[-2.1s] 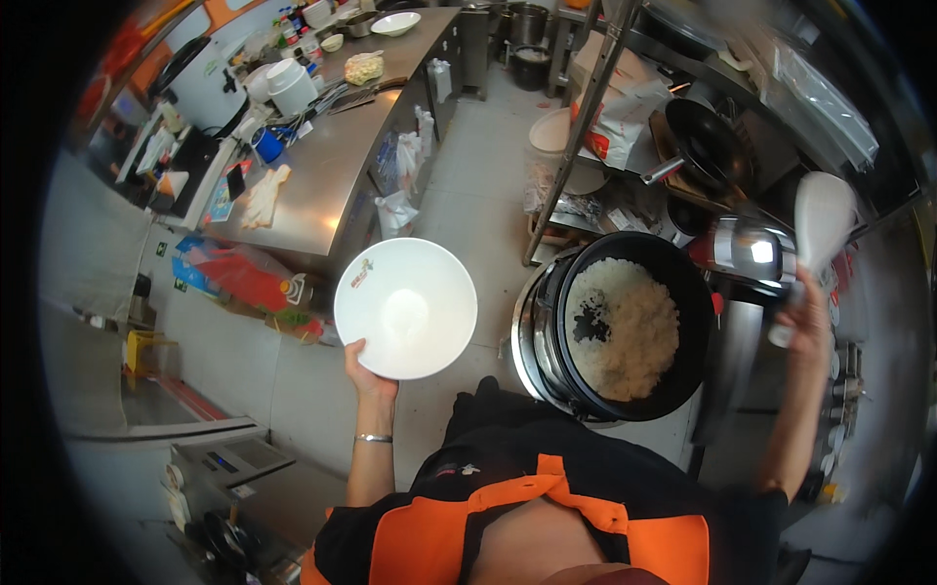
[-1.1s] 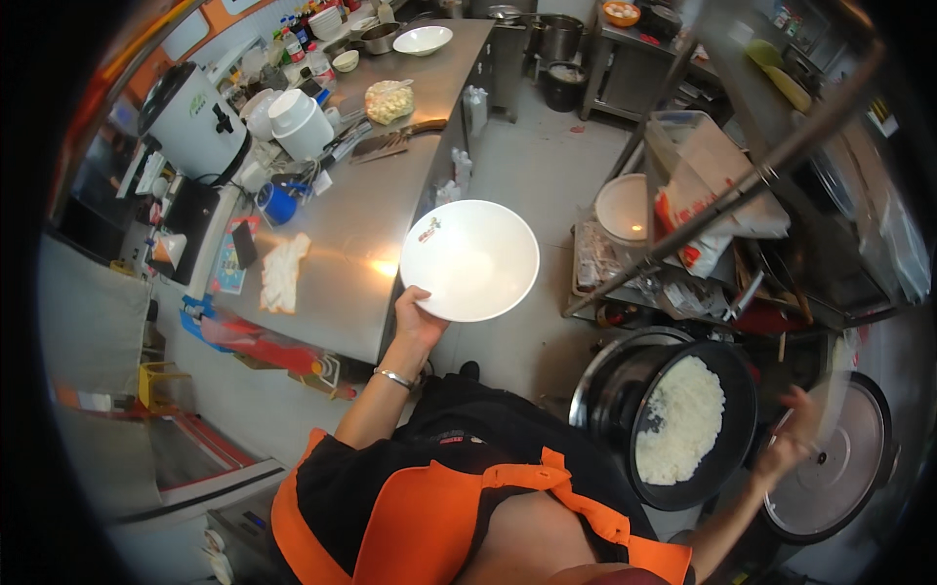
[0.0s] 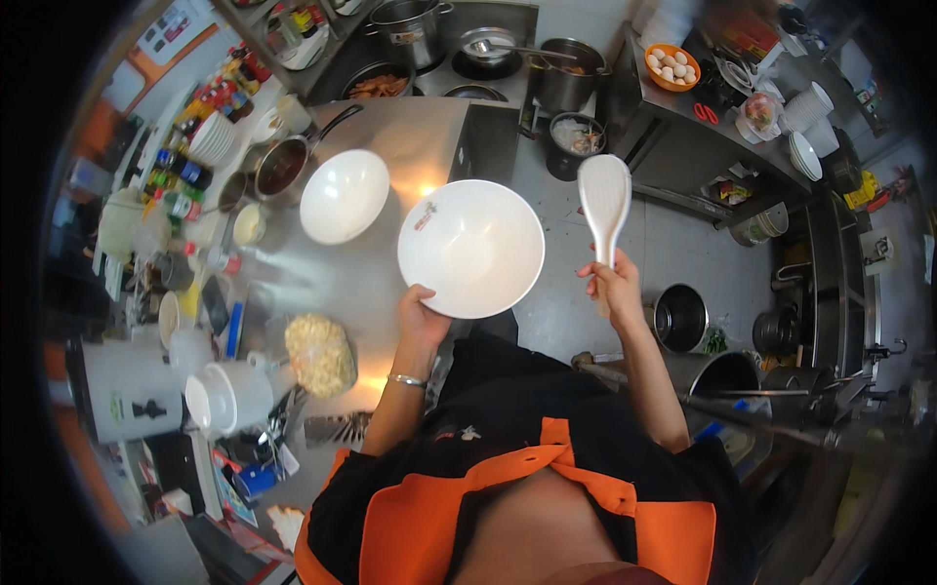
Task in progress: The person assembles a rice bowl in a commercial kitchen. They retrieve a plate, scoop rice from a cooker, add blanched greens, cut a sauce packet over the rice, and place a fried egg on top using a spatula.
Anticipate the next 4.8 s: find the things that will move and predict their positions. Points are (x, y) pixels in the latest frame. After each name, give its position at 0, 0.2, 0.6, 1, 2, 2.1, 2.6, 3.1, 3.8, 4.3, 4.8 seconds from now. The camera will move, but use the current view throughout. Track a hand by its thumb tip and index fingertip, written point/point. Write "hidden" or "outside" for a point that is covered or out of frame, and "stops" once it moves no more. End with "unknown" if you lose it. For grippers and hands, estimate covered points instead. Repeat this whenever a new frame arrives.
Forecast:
white bowl with logo: (471, 249) (531, 177) (699, 155) (790, 184) (851, 230) (851, 233) (849, 253) (844, 257) (843, 256) (838, 259) (835, 261)
white rice paddle: (605, 212) (678, 206) (779, 269) (842, 260) (865, 269) (865, 268) (858, 261) stops
left hand: (433, 289)/(445, 258) (488, 198)/(503, 186) (670, 144)/(680, 151) (775, 171)/(774, 175) (846, 220)/(845, 223) (847, 224)/(846, 228) (847, 248)/(843, 250) (844, 252)/(838, 253) (839, 249)/(835, 250) (834, 252)/(830, 252) (831, 253)/(828, 254)
right hand: (598, 264)/(594, 247) (659, 237)/(658, 227) (759, 276)/(762, 275) (827, 266)/(826, 267) (866, 284)/(867, 280) (866, 282)/(867, 278) (860, 277)/(860, 273) (859, 278)/(859, 272) (866, 276)/(866, 269) stops

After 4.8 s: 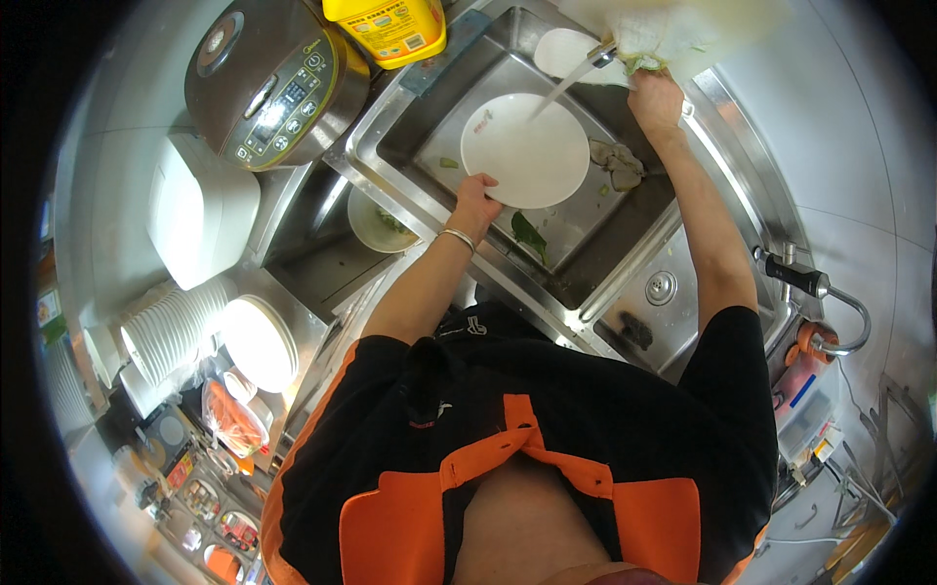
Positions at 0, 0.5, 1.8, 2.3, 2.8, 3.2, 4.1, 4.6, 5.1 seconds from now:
white bowl with logo: (526, 151) (522, 155) (534, 142) (459, 209) (274, 444) (277, 510) (240, 461) (236, 443) (226, 455)
white rice paddle: (584, 61) (582, 63) (582, 62) (618, 68) (326, 324) (248, 478) (242, 475) stops
left hand: (493, 178)/(497, 165) (490, 181)/(496, 172) (490, 176)/(500, 155) (403, 266)/(425, 237) (294, 481)/(291, 457) (300, 536)/(294, 518) (255, 473)/(250, 464) (244, 454)/(243, 446) (228, 461)/(230, 461)
right hand: (638, 82)/(637, 79) (638, 86)/(636, 80) (635, 85)/(635, 78) (659, 100)/(653, 81) (334, 341)/(330, 324) (267, 487)/(264, 483) (251, 483)/(250, 480) stops

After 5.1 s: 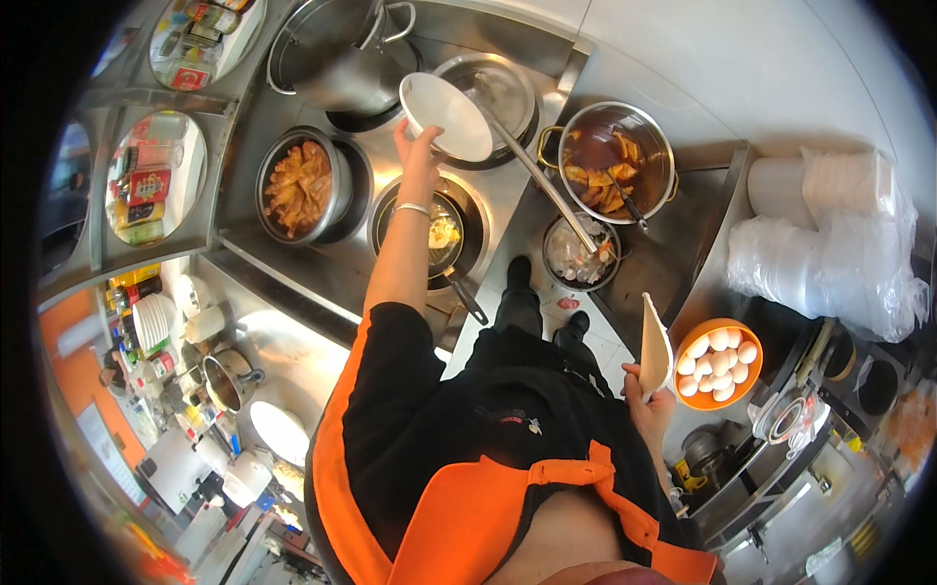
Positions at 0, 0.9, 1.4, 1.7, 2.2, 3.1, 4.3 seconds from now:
white bowl with logo: (447, 117) (372, 104) (362, 114) (344, 128) (313, 193) (325, 440) (399, 581)
white rice paddle: (654, 355) (547, 212) (547, 205) (562, 184) (530, 180) (527, 200) (350, 545)
long steel ladle: (539, 175) (511, 147) (515, 150) (514, 167) (494, 145) (501, 153) hidden
left hand: (441, 130)/(411, 119) (339, 155)/(343, 126) (328, 165)/(334, 136) (310, 184)/(314, 150) (290, 267)/(291, 225) (357, 501)/(336, 467) outside/(415, 581)
right hand: (628, 377)/(626, 368) (569, 222)/(562, 191) (569, 232)/(567, 198) (551, 229)/(552, 208) (532, 218)/(530, 195) (541, 222)/(546, 200) (363, 547)/(361, 542)

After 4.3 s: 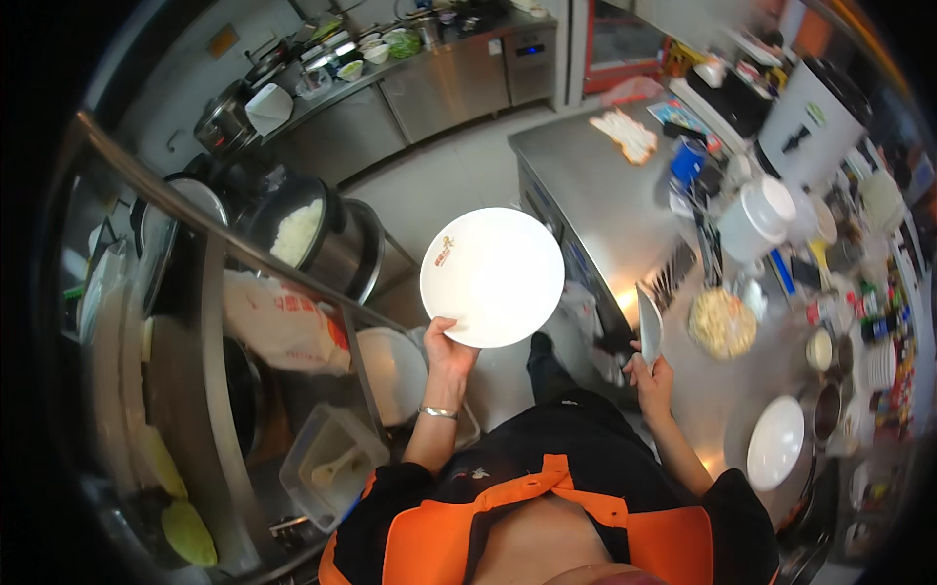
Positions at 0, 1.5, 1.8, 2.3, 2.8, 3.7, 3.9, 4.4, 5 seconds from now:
white bowl with logo: (492, 276) (343, 110) (340, 174) (363, 239) (349, 228) (280, 236) (273, 234) (284, 234) (290, 227)
white rice paddle: (649, 331) (381, 69) (289, 158) (291, 251) (310, 265) (254, 239) (265, 223) (280, 206) (275, 205)
left hand: (452, 320)/(460, 290) (334, 124)/(340, 132) (345, 170)/(348, 193) (376, 220)/(383, 247) (361, 198)/(373, 225) (287, 226)/(290, 252) (288, 223)/(286, 246) (301, 226)/(297, 247) (304, 223)/(300, 242)
right hand: (635, 358)/(632, 346) (392, 73)/(390, 76) (302, 136)/(302, 139) (288, 237)/(289, 237) (310, 256)/(314, 255) (254, 213)/(253, 219) (264, 198)/(255, 215) (272, 191)/(267, 206) (265, 198)/(263, 212)

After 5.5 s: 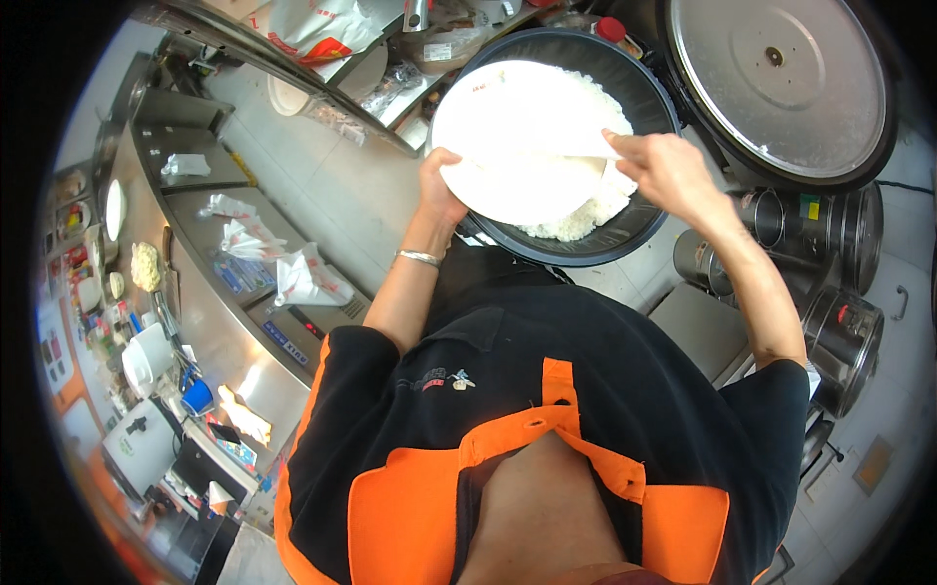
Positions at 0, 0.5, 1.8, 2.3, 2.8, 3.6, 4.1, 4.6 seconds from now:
white bowl with logo: (518, 142) (483, 115) (375, 151) (439, 127) (498, 114) (428, 149) (457, 147) (746, 81)
white rice paddle: (568, 149) (563, 145) (504, 168) (573, 93) (540, 155) (631, 179) hidden hidden
rice cooker lid: (779, 85) (779, 85) (779, 85) (779, 85) (779, 85) (779, 85) (779, 85) (822, 49)
left hand: (455, 155)/(481, 131) (421, 146)/(439, 115) (328, 200)/(333, 169) (384, 167)/(398, 137) (452, 149)/(465, 119) (374, 197)/(381, 163) (390, 195)/(402, 159) (681, 65)/(706, 45)
right hand: (628, 164)/(613, 136) (637, 165)/(619, 133) (528, 183)/(531, 192) (609, 151)/(607, 144) (574, 223)/(576, 178) (667, 212)/(658, 188) unknown

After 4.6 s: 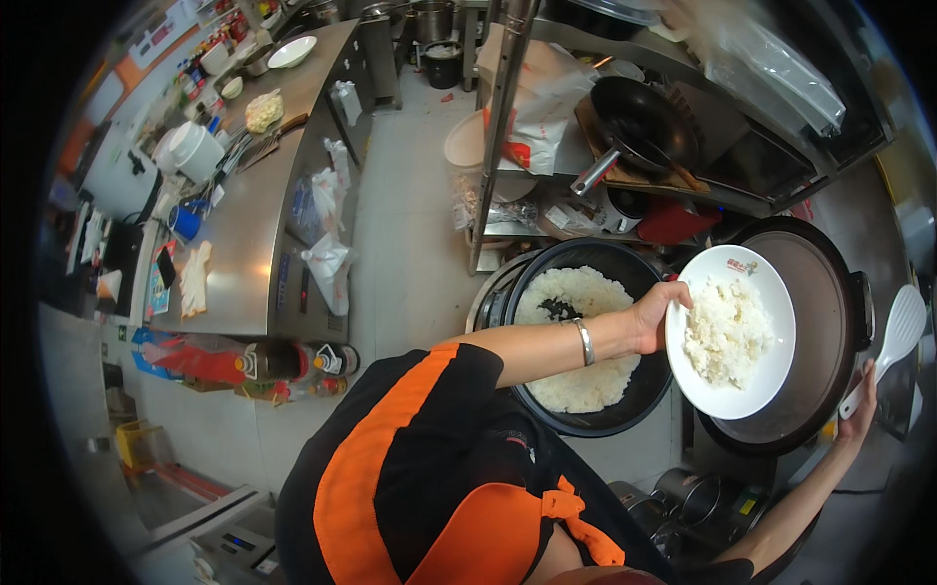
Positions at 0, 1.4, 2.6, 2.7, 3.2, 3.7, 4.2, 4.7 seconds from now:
white bowl with logo: (731, 332) (261, 332) (209, 524) (206, 527) (220, 550) (220, 558) stops
white rice paddle: (890, 342) (657, 308) hidden hidden hidden hidden hidden hidden
rice cooker lid: (813, 339) (636, 326) hidden hidden (287, 532) stops
left hand: (695, 303)/(720, 304) (243, 379)/(253, 343) (234, 532)/(226, 526) (228, 532)/(223, 527) (231, 538)/(232, 541) (229, 543)/(236, 543) outside outside
right hand: (869, 372)/(864, 363) (653, 343)/(673, 329) (169, 471)/(175, 474) (167, 499)/(170, 500) outside outside outside outside

